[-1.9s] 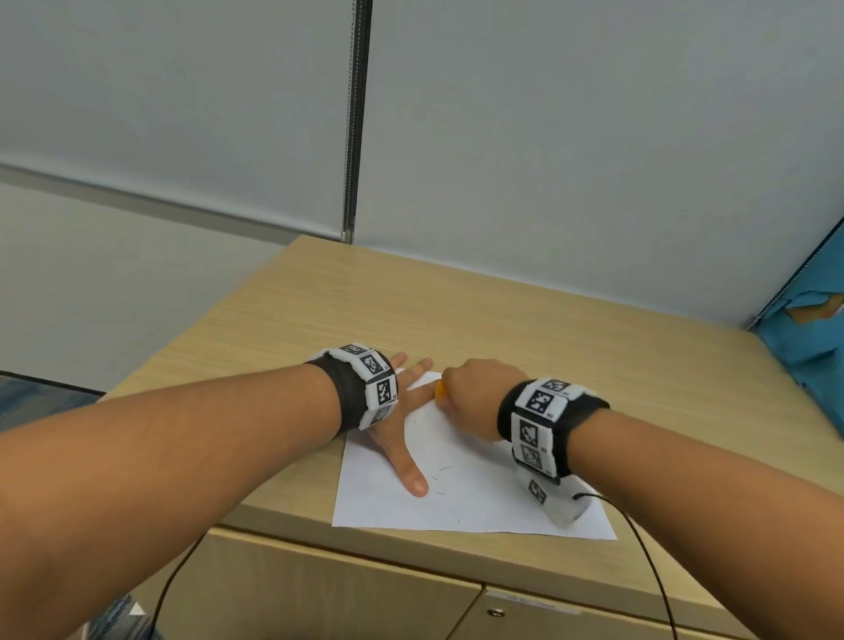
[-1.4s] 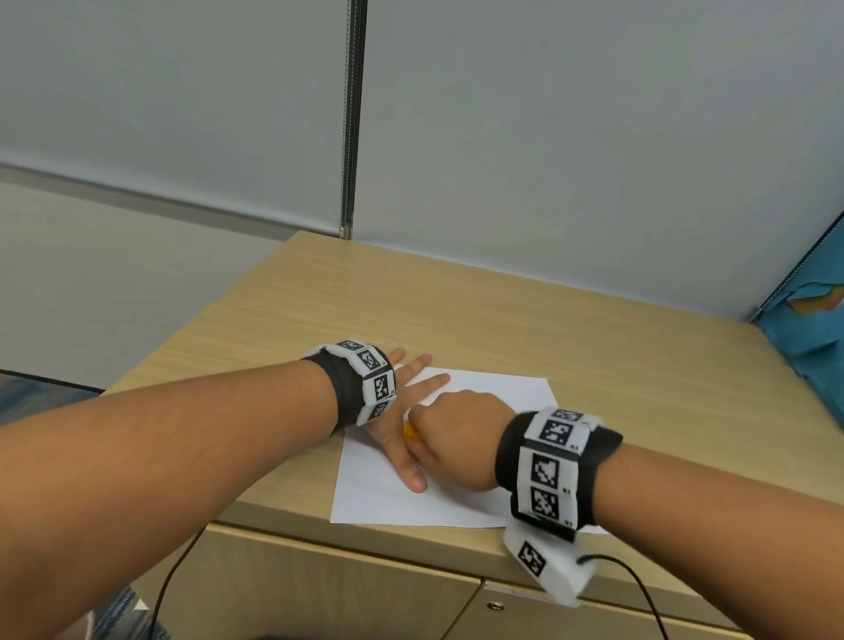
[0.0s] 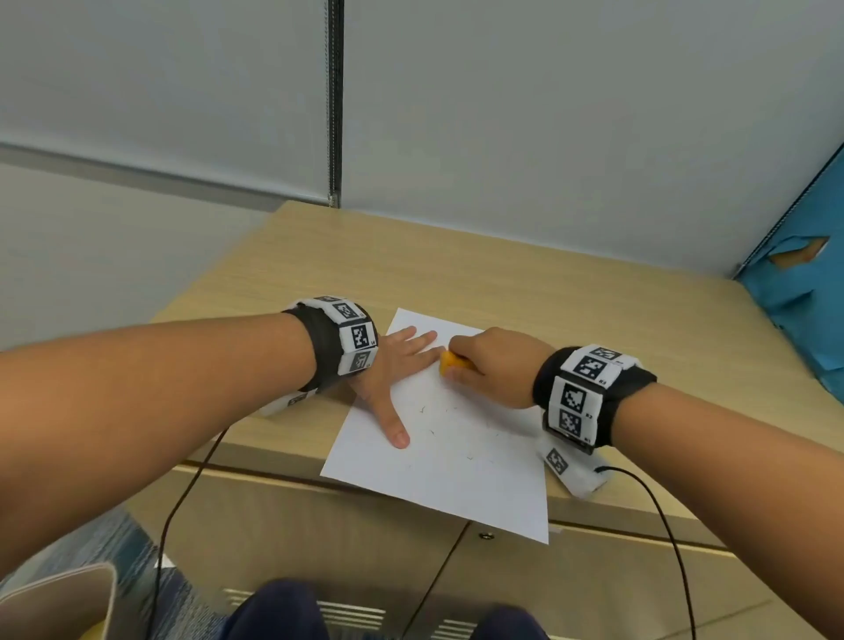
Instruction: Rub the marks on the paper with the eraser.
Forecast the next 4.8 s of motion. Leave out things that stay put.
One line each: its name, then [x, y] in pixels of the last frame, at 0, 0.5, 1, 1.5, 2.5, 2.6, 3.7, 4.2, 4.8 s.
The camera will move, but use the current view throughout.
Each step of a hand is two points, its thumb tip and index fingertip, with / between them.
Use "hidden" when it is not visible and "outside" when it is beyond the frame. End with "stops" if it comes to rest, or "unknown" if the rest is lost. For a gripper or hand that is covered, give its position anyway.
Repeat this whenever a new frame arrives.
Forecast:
white sheet of paper: [454, 420] [451, 419] [451, 422] [452, 418] [452, 418] [453, 417] [482, 432] stops
orange eraser: [451, 360] [423, 376] [421, 383] [456, 351] [446, 371] [460, 355] [487, 363] [449, 386] [464, 376]
left hand: [398, 443]/[440, 344] [398, 445]/[436, 353] [397, 447]/[440, 347] [401, 449]/[442, 345] [399, 449]/[440, 345] [401, 450]/[439, 344] [441, 432]/[469, 347] [430, 452]/[461, 353] [425, 444]/[463, 351]
right hand: [445, 362]/[465, 368] [420, 374]/[429, 379] [416, 386]/[427, 391] [449, 353]/[475, 366] [437, 374]/[463, 387] [451, 355]/[480, 370] [484, 366]/[502, 376] [449, 385]/[467, 391] [456, 379]/[474, 389]

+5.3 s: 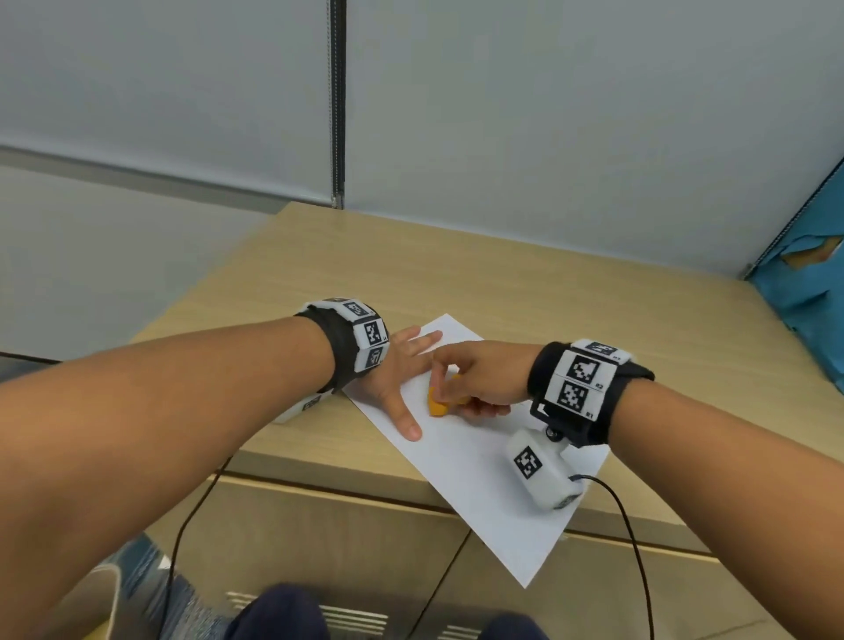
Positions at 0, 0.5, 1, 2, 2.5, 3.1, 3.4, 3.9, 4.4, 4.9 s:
white sheet of paper: [483, 433] [484, 434] [483, 436] [484, 432] [464, 410] [454, 429] stops
orange eraser: [438, 402] [447, 383] [434, 394] [497, 363] [532, 398] [497, 403] [477, 386] [487, 379] [451, 408] [471, 381]
left hand: [413, 439]/[446, 357] [413, 438]/[445, 345] [410, 436]/[443, 355] [417, 446]/[447, 343] [428, 435]/[411, 354] [458, 464]/[489, 370] [456, 464]/[480, 368] [449, 469]/[480, 369] [439, 469]/[475, 377] [438, 471]/[466, 374]
right hand: [433, 393]/[439, 390] [437, 382]/[464, 388] [426, 407]/[428, 399] [500, 349]/[508, 372] [529, 385]/[539, 407] [487, 404]/[505, 413] [473, 385]/[485, 388] [480, 377]/[508, 392] [443, 414]/[471, 426] [463, 384]/[486, 394]

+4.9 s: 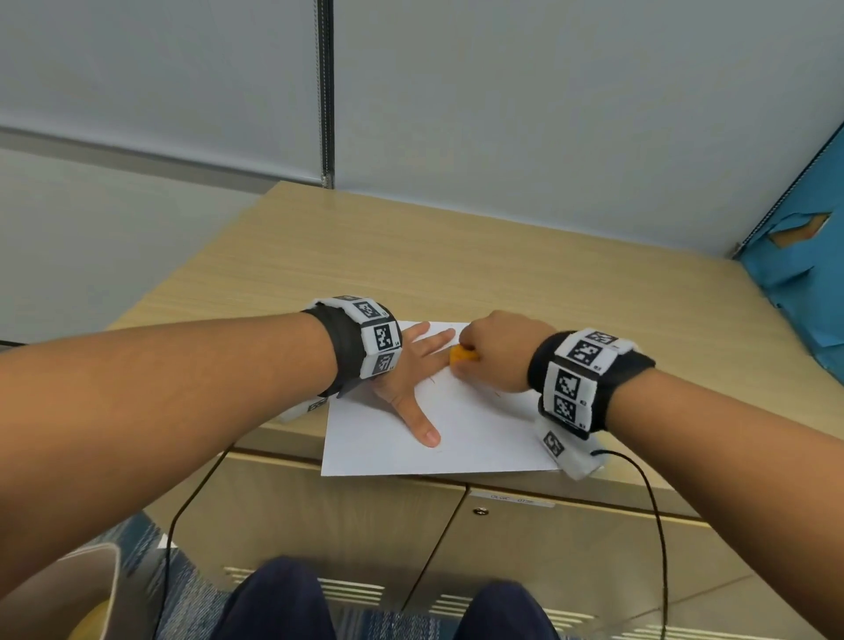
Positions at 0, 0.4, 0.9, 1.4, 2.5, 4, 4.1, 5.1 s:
orange eraser: [462, 355] [450, 384] [488, 367] [489, 372] [469, 408] [484, 350] [459, 378] [486, 346]
left hand: [429, 442]/[458, 349] [428, 442]/[457, 349] [428, 440]/[458, 343] [454, 452]/[479, 351] [451, 451]/[480, 350] [427, 434]/[471, 341] [427, 433]/[470, 345] [428, 432]/[465, 340]
right hand: [454, 358]/[476, 368] [442, 391]/[464, 397] [475, 373]/[507, 384] [478, 378]/[499, 389] [460, 414]/[491, 422] [474, 355]/[498, 369] [453, 387]/[470, 395] [476, 351]/[505, 361]

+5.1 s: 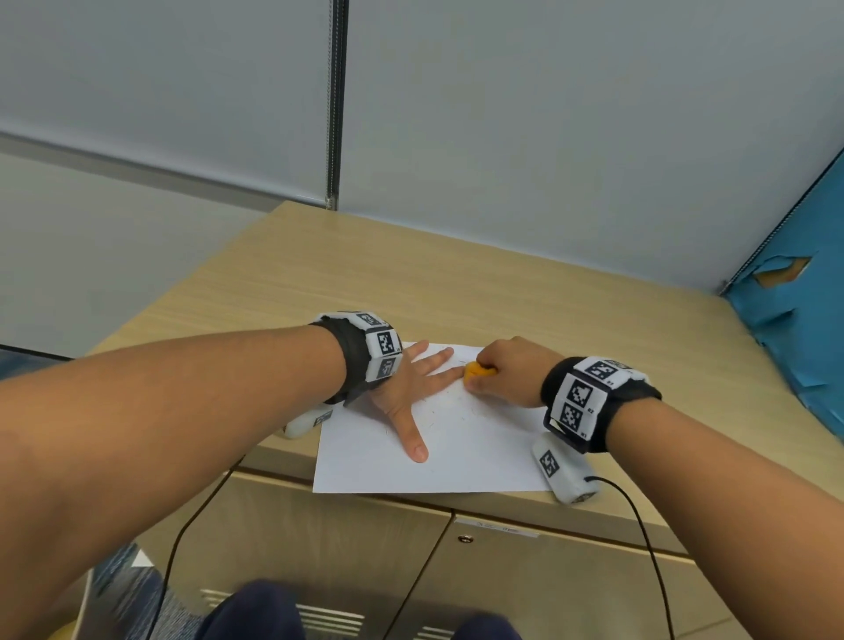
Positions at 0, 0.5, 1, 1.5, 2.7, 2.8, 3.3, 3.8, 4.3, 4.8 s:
orange eraser: [477, 372] [441, 405] [471, 398] [482, 389] [479, 374] [475, 365] [452, 383] [454, 373] [495, 373] [517, 391]
left hand: [416, 455]/[457, 364] [419, 448]/[453, 366] [418, 447]/[454, 362] [419, 448]/[454, 363] [410, 445]/[435, 353] [405, 445]/[434, 353] [405, 448]/[436, 355] [403, 447]/[435, 356] [403, 447]/[436, 356] [465, 509]/[498, 435]
right hand: [467, 376]/[495, 387] [433, 412]/[456, 422] [461, 405]/[497, 408] [473, 396]/[504, 401] [471, 379]/[499, 393] [467, 375]/[496, 384] [444, 375]/[453, 375] [445, 370]/[454, 372] [495, 364]/[497, 372] [516, 379]/[512, 389]

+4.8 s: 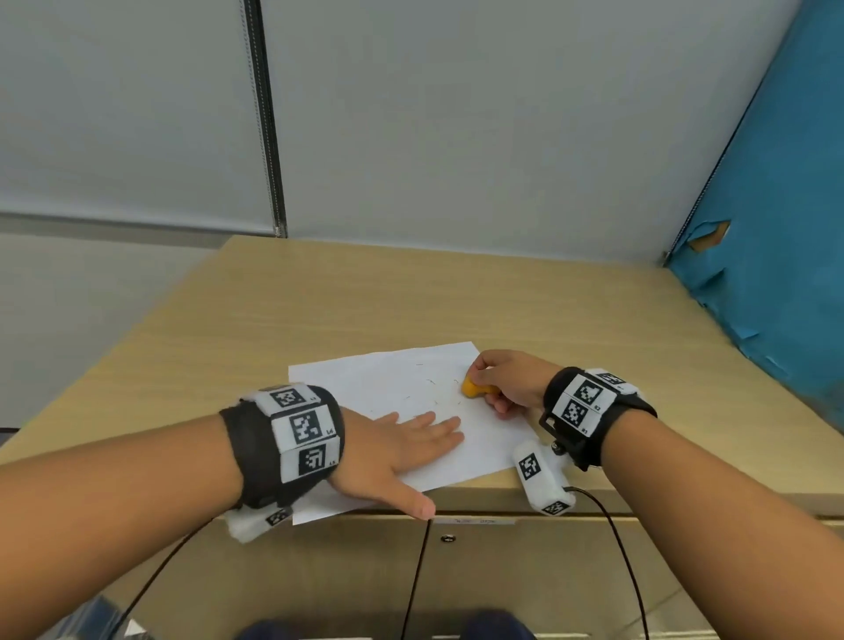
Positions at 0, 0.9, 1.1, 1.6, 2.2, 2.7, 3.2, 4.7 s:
orange eraser: [476, 387] [451, 370] [435, 375] [418, 399] [437, 392] [446, 373] [396, 385] [400, 381]
left hand: [432, 509]/[460, 432] [401, 427]/[427, 352] [400, 430]/[425, 354] [397, 436]/[425, 361] [400, 432]/[425, 357] [375, 446]/[396, 392] [350, 442]/[394, 352] [349, 450]/[396, 351]
right hand: [474, 375]/[471, 385] [436, 382]/[447, 378] [424, 381]/[441, 376] [410, 416]/[420, 409] [424, 408]/[435, 396] [438, 386]/[440, 378] [388, 398]/[392, 384] [388, 395]/[406, 387]

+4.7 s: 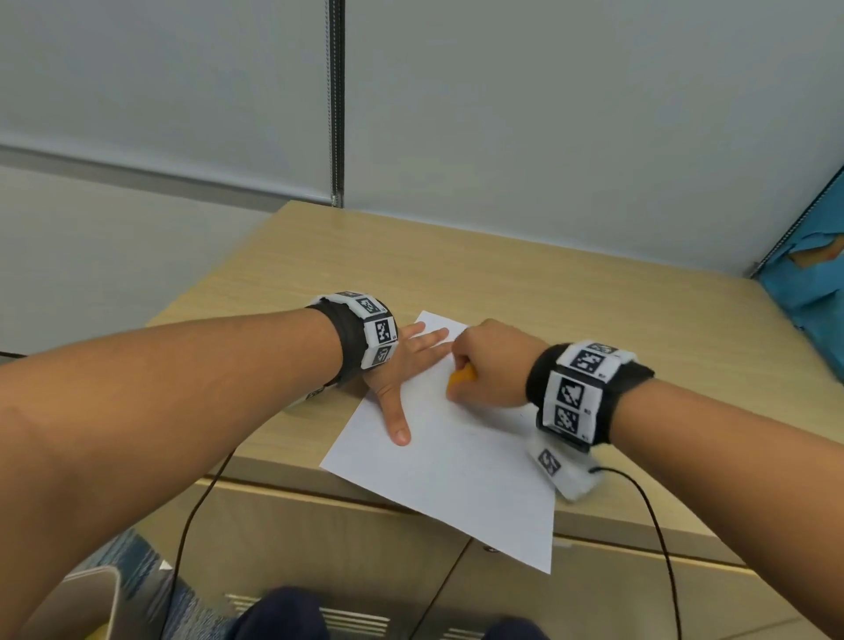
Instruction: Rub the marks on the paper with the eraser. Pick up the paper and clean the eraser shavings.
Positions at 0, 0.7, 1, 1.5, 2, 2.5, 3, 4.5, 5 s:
white sheet of paper: [456, 431] [456, 428] [454, 429] [452, 427] [450, 429] [453, 426] [450, 417] [337, 484] [97, 607]
orange eraser: [462, 377] [483, 398] [497, 433] [509, 380] [506, 356] [559, 381] [582, 410] [607, 460] hidden
left hand: [400, 444]/[454, 342] [404, 442]/[449, 340] [402, 438]/[449, 339] [402, 441]/[451, 340] [395, 442]/[451, 341] [405, 449]/[452, 343] [413, 465]/[425, 347] [123, 485]/[144, 460] outside
right hand: [448, 390]/[467, 384] [464, 410]/[485, 404] [477, 442]/[498, 432] [493, 390]/[513, 389] [483, 360]/[503, 360] [534, 382]/[553, 386] [574, 405]/[574, 404] [455, 532]/[440, 486] [221, 591]/[200, 585]

